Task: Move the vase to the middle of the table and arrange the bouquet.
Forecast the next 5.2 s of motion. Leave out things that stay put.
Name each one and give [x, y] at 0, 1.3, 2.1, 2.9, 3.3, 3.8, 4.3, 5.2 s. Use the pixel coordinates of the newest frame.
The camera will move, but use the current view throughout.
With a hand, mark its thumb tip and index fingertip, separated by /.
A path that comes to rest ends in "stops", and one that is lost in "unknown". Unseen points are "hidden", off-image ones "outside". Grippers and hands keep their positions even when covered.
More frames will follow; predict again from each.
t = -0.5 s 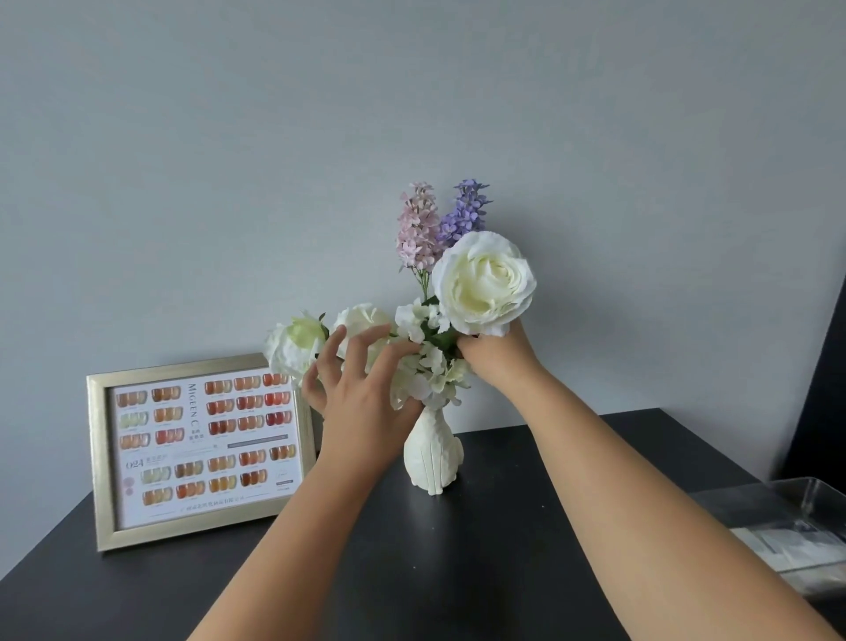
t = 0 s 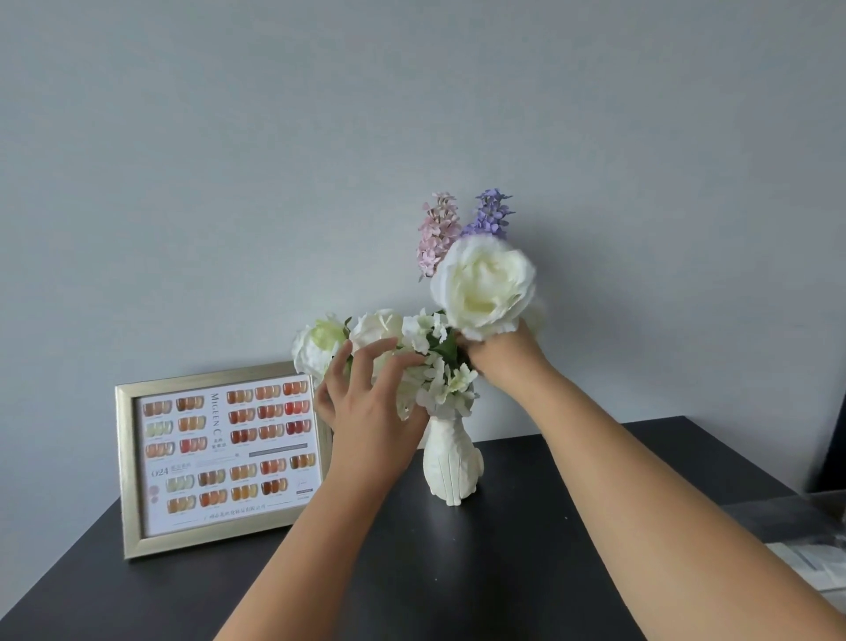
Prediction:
white rose stem with large open bloom: [484, 287] [490, 345] [488, 342] [490, 350] [499, 350] [497, 347] [485, 335] [490, 341]
white rose stem with two small blooms: [350, 341] [350, 341] [378, 315] [386, 334] [390, 338] [388, 338] [395, 338] [367, 348]
left hand: [424, 401]/[420, 359] [322, 337]/[304, 305] [377, 294]/[366, 277] [375, 331]/[381, 333] [399, 323]/[403, 319] [392, 308]/[398, 301] [383, 325]/[419, 319] [338, 325]/[366, 322]
right hand: [477, 338]/[473, 350] [525, 291]/[537, 267] [484, 320]/[481, 296] [493, 330]/[488, 314] [500, 337]/[482, 306] [494, 317]/[490, 291] [494, 316]/[458, 331] [520, 318]/[500, 324]

